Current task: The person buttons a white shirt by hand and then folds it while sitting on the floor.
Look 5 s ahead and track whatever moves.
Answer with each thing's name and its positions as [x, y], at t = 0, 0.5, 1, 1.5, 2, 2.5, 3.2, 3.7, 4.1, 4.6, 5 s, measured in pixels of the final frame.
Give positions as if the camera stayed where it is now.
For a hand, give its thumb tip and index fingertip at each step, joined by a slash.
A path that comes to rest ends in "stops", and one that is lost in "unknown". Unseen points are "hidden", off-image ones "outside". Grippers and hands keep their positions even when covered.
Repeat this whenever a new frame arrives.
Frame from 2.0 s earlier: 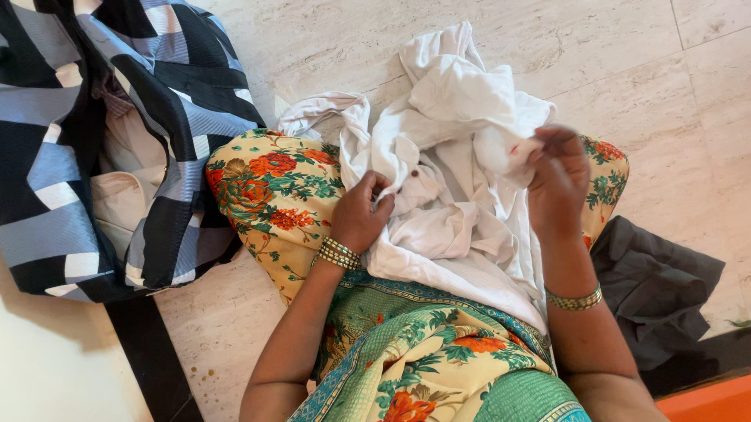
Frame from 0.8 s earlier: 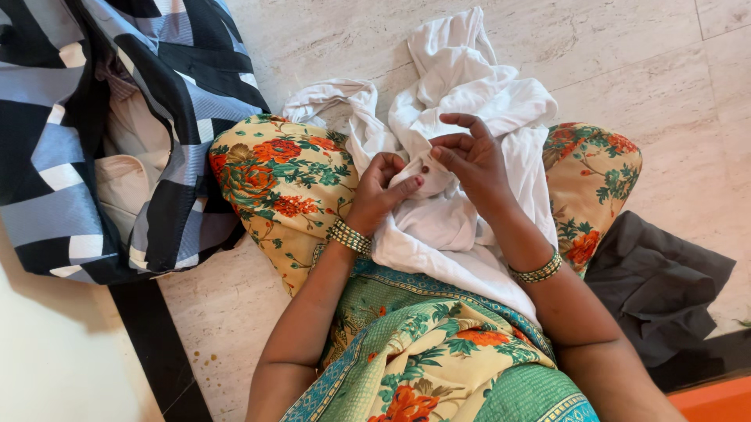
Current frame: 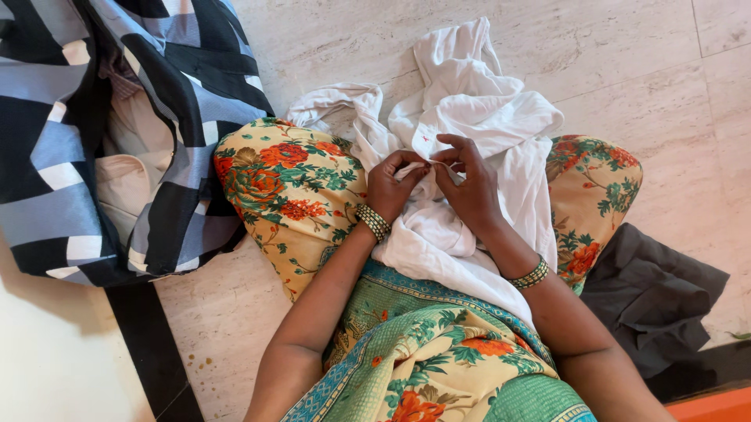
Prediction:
left hand: [424, 170]/[422, 162] [426, 169]/[419, 157] [425, 161]/[420, 146] [425, 162]/[419, 148] [425, 159]/[415, 122] [426, 162]/[426, 152] [426, 155]/[427, 141] [426, 154]/[422, 153] [422, 156]/[424, 152] [427, 162]/[424, 155] [426, 161]/[425, 156]
right hand: [439, 167]/[443, 139] [434, 169]/[436, 146] [434, 161]/[440, 144] [429, 161]/[430, 149] [431, 165]/[434, 153] [437, 164]/[440, 155] [438, 158]/[436, 151] [433, 164]/[440, 155] stops

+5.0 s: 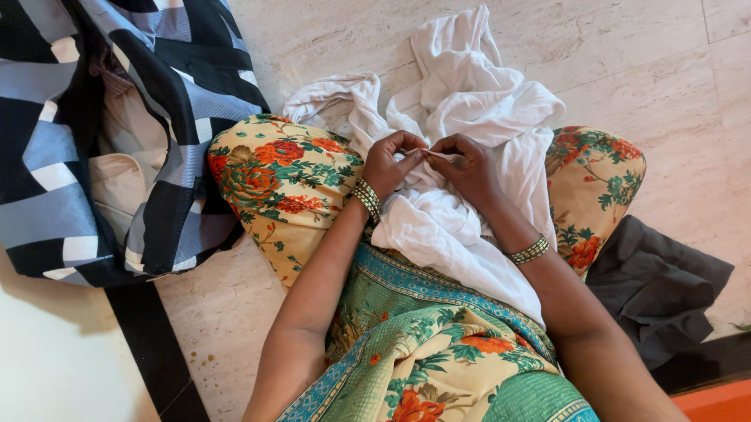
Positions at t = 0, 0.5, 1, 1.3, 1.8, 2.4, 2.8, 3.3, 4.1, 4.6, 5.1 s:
white button-up shirt: [452, 129] [452, 129] [452, 128] [451, 128] [451, 136] [449, 140] [449, 142] [452, 144] [452, 141] stops
left hand: [424, 154]/[423, 149] [422, 153]/[418, 147] [417, 154]/[424, 140] [414, 163]/[413, 117] [418, 162]/[416, 163] [427, 173]/[425, 170] [430, 178]/[426, 169] [426, 190]/[426, 177] [429, 186]/[428, 170] [430, 190]/[434, 169] [423, 187]/[428, 159]
right hand: [432, 160]/[438, 151] [433, 160]/[435, 153] [432, 159]/[427, 149] [432, 162]/[440, 136] [457, 157]/[458, 157] [446, 163]/[442, 160] [440, 175]/[441, 163] [433, 187]/[436, 174] [440, 172]/[442, 159] [449, 165]/[447, 159] [437, 171]/[440, 137]

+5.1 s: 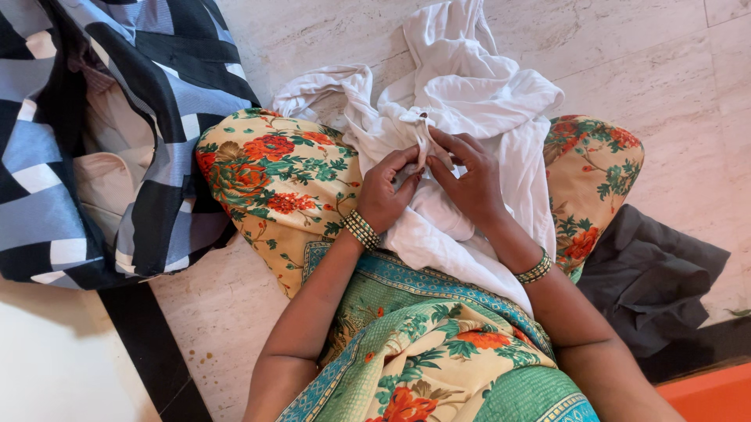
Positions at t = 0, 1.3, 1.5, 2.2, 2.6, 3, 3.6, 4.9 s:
white button-up shirt: [448, 127] [449, 138] [449, 139] [451, 139] [452, 141] [451, 140] [448, 141] [430, 130]
left hand: [417, 177]/[421, 148] [426, 170]/[425, 163] [424, 168]/[421, 161] [423, 170]/[425, 162] [423, 171]/[427, 163] [423, 170]/[420, 163] [416, 171]/[412, 167] [240, 58]/[245, 54]
right hand: [430, 161]/[433, 126] [443, 161]/[437, 161] [439, 166]/[433, 161] [432, 173]/[433, 168] [441, 168]/[437, 163] [438, 172]/[437, 161] [427, 176]/[429, 165] [486, 158]/[475, 146]

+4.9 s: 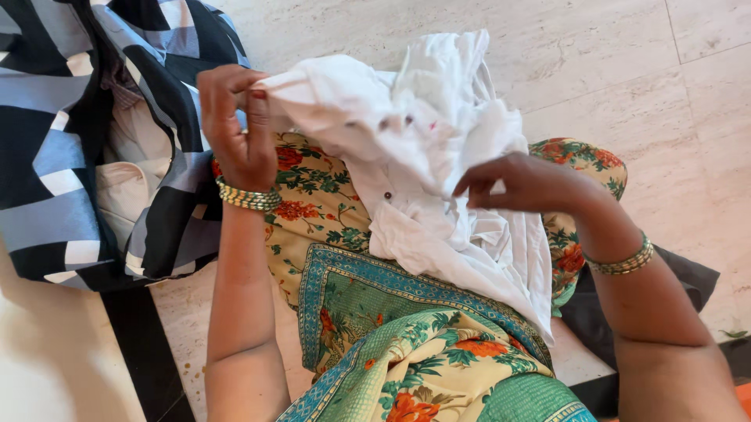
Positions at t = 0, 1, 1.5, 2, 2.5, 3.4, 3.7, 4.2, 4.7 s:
white button-up shirt: [428, 158] [486, 140] [453, 190] [450, 192] [483, 127] [460, 74] [434, 53] [443, 53] [470, 127]
left hand: [260, 90]/[264, 86] [231, 119]/[232, 115] [286, 194]/[307, 175] [289, 186]/[293, 175] [223, 102]/[222, 100] [366, 26]/outside [403, 182]/[401, 152] [373, 124]/[375, 115] [400, 255]/[401, 241]
right hand: [481, 186]/[471, 175] [694, 85]/[672, 81] [528, 101]/[520, 99] [479, 146]/[476, 151] [726, 32]/[738, 11] unknown

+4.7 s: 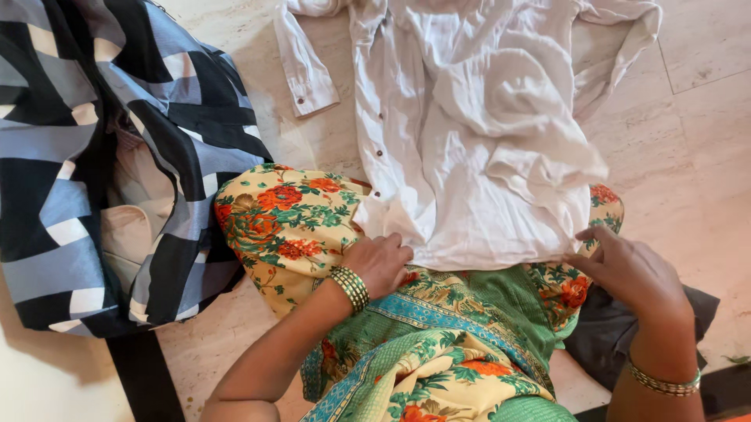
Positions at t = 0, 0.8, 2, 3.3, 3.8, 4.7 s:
white button-up shirt: [475, 129] [455, 93] [461, 72] [461, 73] [456, 74] [457, 85]
left hand: [409, 259]/[409, 245] [403, 144]/[398, 137] [387, 57]/[382, 46] [390, 53]/[388, 56] [391, 66]/[386, 65] [401, 155]/[396, 156]
right hand: [568, 246]/[582, 228] [495, 115]/[493, 119] [396, 57]/[400, 55] [393, 49]/[395, 48] [409, 104]/[415, 82] [458, 102]/[457, 100]

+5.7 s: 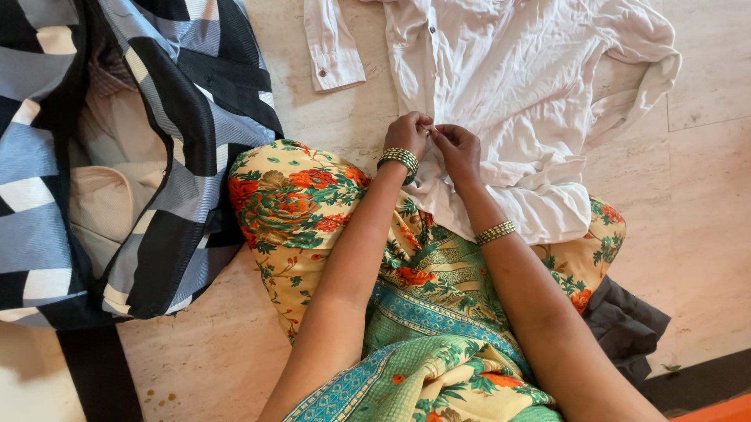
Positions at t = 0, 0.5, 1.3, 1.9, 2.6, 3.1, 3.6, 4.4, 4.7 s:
white button-up shirt: [505, 94] [503, 97] [503, 99] [506, 125] [507, 99] [498, 78] [499, 100] [497, 113] [509, 121]
left hand: [422, 124]/[429, 123] [426, 123]/[427, 120] [425, 123]/[420, 113] [431, 240]/[433, 230] [442, 129]/[442, 89] [441, 117]/[437, 61] [414, 207]/[416, 196] [420, 201]/[420, 186] [423, 193]/[419, 187]
right hand: [435, 133]/[437, 130] [430, 135]/[436, 129] [446, 136]/[448, 126] [455, 182]/[457, 175] [446, 146]/[460, 110] [450, 120]/[473, 66] [445, 201]/[455, 171] [458, 214]/[466, 208] [461, 189]/[446, 180]

